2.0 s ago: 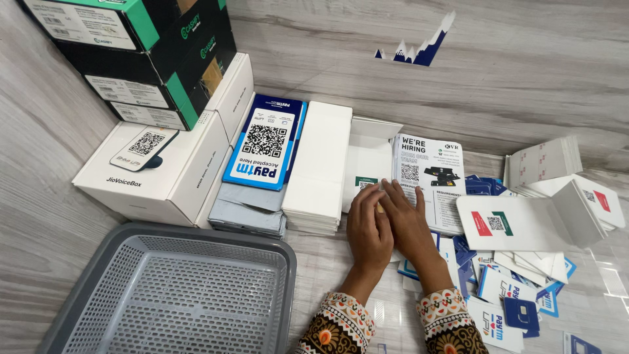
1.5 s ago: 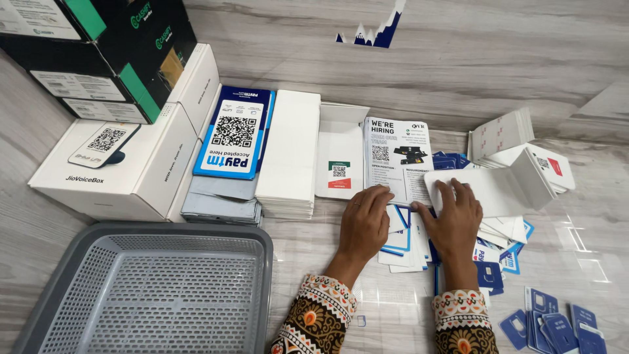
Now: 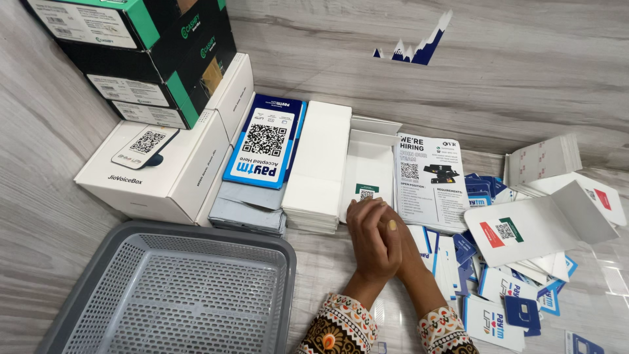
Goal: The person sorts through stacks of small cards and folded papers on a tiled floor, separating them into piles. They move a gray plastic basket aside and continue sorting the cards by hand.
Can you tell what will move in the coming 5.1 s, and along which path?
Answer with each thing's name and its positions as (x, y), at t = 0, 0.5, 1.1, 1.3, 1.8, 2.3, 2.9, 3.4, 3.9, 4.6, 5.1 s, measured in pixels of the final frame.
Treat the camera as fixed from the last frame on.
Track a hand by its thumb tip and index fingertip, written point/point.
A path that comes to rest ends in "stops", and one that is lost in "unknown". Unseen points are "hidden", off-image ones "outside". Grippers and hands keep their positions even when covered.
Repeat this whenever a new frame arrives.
folded white QR stand card: (533, 225) (533, 225) (541, 231) (559, 232) (597, 236) (464, 172) (368, 167) (369, 164) (365, 157) (364, 156) (380, 170)
left hand: (391, 222)/(383, 205) (388, 212)/(384, 195) (387, 217)/(389, 206) (386, 216)/(387, 204) (386, 216)/(386, 203) (385, 212)/(380, 194) (377, 213)/(374, 193) (375, 202)/(375, 187) (402, 214)/(384, 189) (394, 214)/(385, 188) (398, 213)/(387, 195)
right hand: (364, 228)/(363, 217) (376, 216)/(374, 201) (465, 238)/(482, 212) (498, 224)/(508, 211) (565, 228)/(561, 221) (490, 217)/(477, 214) (363, 224)/(359, 209) (382, 200)/(379, 182) (371, 130)/(384, 113) (368, 140)/(379, 120) (489, 210)/(550, 190)

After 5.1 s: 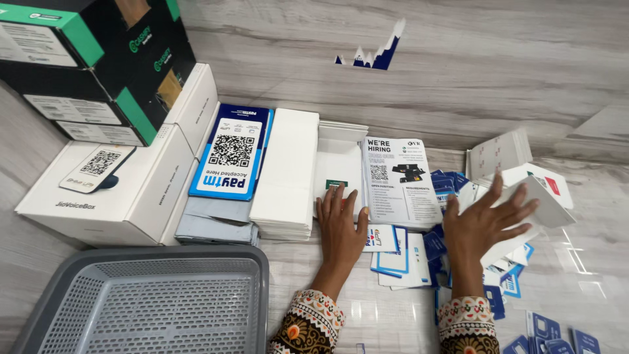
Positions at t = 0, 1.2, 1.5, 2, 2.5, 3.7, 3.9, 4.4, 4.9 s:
folded white QR stand card: (517, 210) (453, 202) (374, 192) (338, 176) (336, 165) (337, 173) stops
folded white QR stand card: (516, 169) (516, 169) (516, 169) (516, 169) (516, 169) (516, 169) (514, 175) (501, 184) (498, 183)
left hand: (364, 209)/(354, 192) (350, 209)/(347, 184) (343, 227)/(345, 190) (346, 208)/(348, 191) (344, 205)/(348, 189) (365, 214)/(368, 200) stops
right hand: (450, 199)/(501, 176) (482, 177)/(503, 159) (393, 168)/(399, 159) (335, 197)/(332, 174) (319, 212)/(315, 185) (467, 166)/(487, 157) (470, 166)/(493, 159) (474, 170)/(511, 166) (481, 197)/(515, 203)

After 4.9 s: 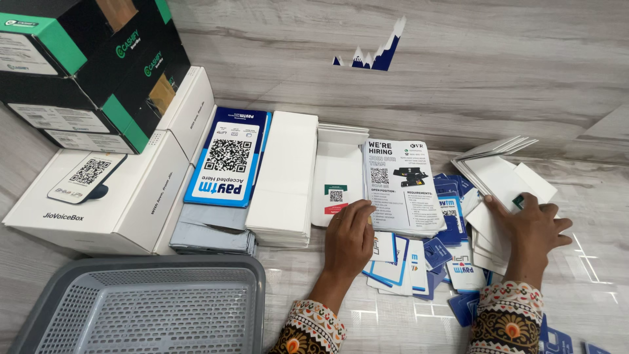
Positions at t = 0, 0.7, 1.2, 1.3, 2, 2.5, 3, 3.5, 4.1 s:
folded white QR stand card: (505, 187) (498, 188) (432, 175) (406, 174) (340, 183) (338, 177) stops
left hand: (368, 222)/(371, 208) (363, 219)/(367, 208) (362, 225)/(360, 203) (357, 226)/(354, 200) (344, 221)/(348, 201) (359, 219)/(359, 206) (370, 224)/(360, 210) stops
right hand: (487, 201)/(523, 207) (484, 209)/(528, 214) (457, 217)/(482, 209) (422, 214)/(451, 207) (357, 230)/(355, 206) (402, 196)/(412, 179) (479, 212)/(519, 214) (476, 212)/(519, 218) (505, 210)/(539, 210)

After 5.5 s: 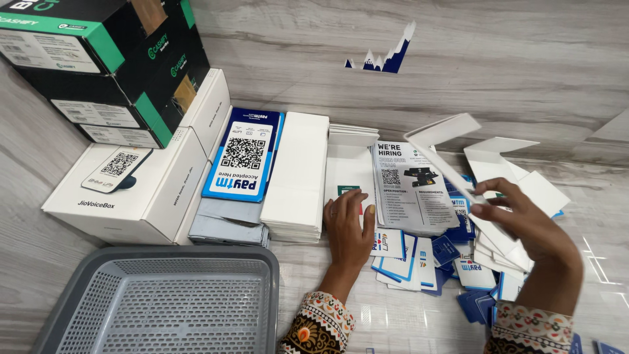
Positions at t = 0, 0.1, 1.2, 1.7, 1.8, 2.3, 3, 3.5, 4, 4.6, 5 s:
folded white QR stand card: (447, 169) (421, 170) (348, 176) (348, 176) (348, 176) (348, 176) hidden hidden hidden hidden hidden
folded white QR stand card: (497, 177) (497, 177) (497, 177) (502, 188) (500, 185) (399, 181) (350, 175) stops
thin bunch of white envelopes: (539, 197) (539, 197) (539, 197) (539, 197) (539, 197) (539, 197) (539, 197) (539, 197) (530, 206) (528, 200) (531, 168)
left hand: (372, 207)/(367, 196) (368, 210)/(365, 193) (372, 214)/(370, 200) (371, 213)/(370, 202) (370, 213)/(370, 201) (363, 215)/(361, 193) (356, 209)/(357, 193) (366, 212)/(367, 198) stops
right hand: (471, 211)/(478, 194) (444, 208)/(452, 195) (442, 189)/(460, 174) (494, 210)/(540, 210) (519, 207)/(550, 200) (434, 194)/(436, 178) (358, 223)/(360, 196) (456, 202)/(507, 185) (479, 216)/(503, 206) (487, 219)/(530, 213) (518, 192)/(532, 178)

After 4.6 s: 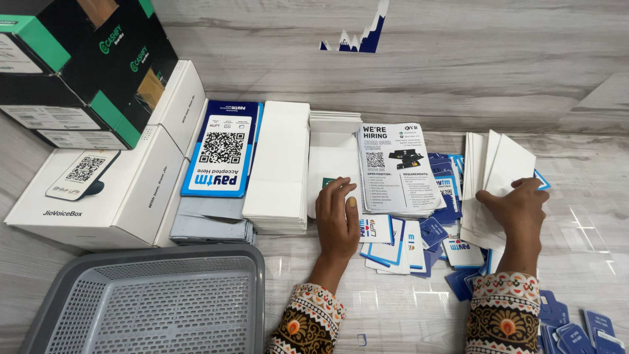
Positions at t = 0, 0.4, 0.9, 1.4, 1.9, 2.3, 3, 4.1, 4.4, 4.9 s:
thin bunch of white envelopes: (507, 175) (492, 136) (366, 140) (353, 182) (297, 150) (256, 170) (253, 156) (265, 154) (268, 152) (273, 154)
left hand: (351, 199)/(354, 186) (353, 198)/(354, 185) (341, 213)/(341, 181) (338, 209)/(330, 189) (327, 217)/(312, 193) (266, 207)/(254, 188) (265, 189)/(259, 180) (276, 192)/(273, 182) (274, 191)/(259, 177) (274, 191)/(267, 181)
right hand: (477, 195)/(519, 186) (504, 166)/(519, 150) (346, 198)/(403, 158) (357, 214)/(389, 180) (346, 199)/(360, 160) (298, 188)/(313, 167) (294, 217)/(299, 196) (300, 216)/(307, 194) stops

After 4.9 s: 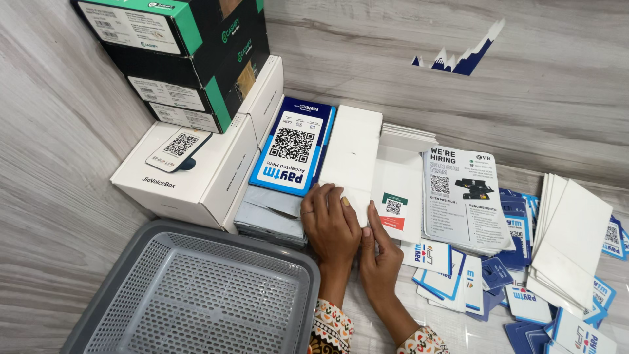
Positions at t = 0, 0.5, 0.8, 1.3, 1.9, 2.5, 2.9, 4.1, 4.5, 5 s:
thick bunch of white envelopes: (572, 242) (572, 242) (574, 231) (586, 226) (517, 140) (360, 174) (354, 170) (351, 165) stops
left hand: (344, 199)/(338, 189) (431, 252)/(439, 241) (437, 260)/(444, 249) (432, 257)/(439, 246) (400, 245)/(393, 221) (329, 213)/(330, 196) (330, 205)/(329, 195) (343, 200)/(337, 192) (353, 206)/(344, 190) (421, 237)/(420, 218)
right hand: (365, 229)/(372, 206) (510, 225)/(553, 222) (528, 247)/(575, 257) (536, 247)/(618, 254) (482, 211)/(501, 181) (372, 217)/(386, 192) (356, 230)/(376, 193) (365, 229)/(379, 189) (393, 212)/(413, 183) (535, 248)/(587, 264)

